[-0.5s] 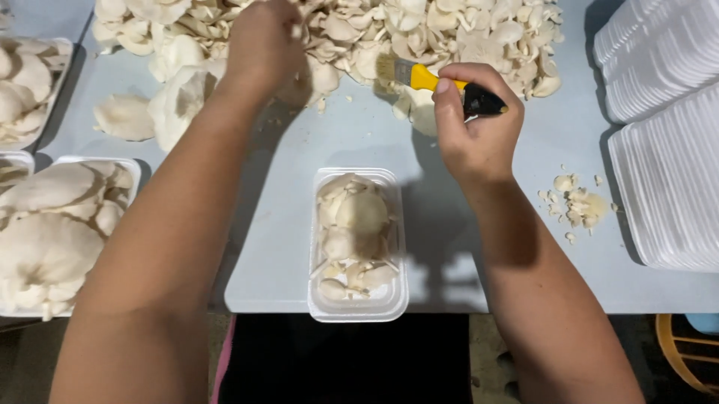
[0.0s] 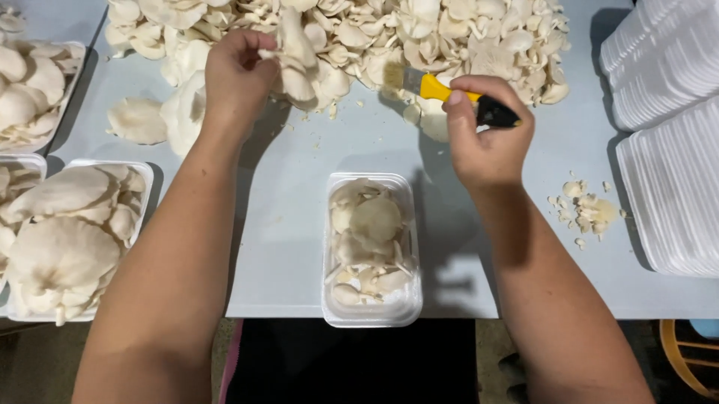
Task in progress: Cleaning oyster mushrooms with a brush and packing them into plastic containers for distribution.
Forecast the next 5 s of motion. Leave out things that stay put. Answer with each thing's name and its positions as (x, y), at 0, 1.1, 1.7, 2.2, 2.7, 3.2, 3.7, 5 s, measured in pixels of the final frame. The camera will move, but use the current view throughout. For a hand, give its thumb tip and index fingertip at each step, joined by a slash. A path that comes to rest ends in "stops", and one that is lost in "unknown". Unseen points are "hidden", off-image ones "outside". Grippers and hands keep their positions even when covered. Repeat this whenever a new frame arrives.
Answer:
yellow and black brush: (444, 92) (418, 100) (426, 110) (429, 103) (426, 104) stops
small oyster mushroom cluster: (293, 58) (334, 116) (328, 101) stops
left hand: (272, 63)/(274, 47) (323, 115)/(349, 106) (313, 105)/(338, 99) (333, 102)/(337, 94) (326, 99)/(323, 100) (323, 104)/(325, 98) (325, 100)/(325, 103) (323, 108)/(339, 97)
right hand: (457, 94)/(452, 85) (444, 106)/(436, 101) (439, 114)/(429, 110) (454, 106)/(443, 101) (450, 107)/(441, 101) (458, 106)/(447, 100) (448, 107)/(439, 102) (449, 108)/(441, 102)

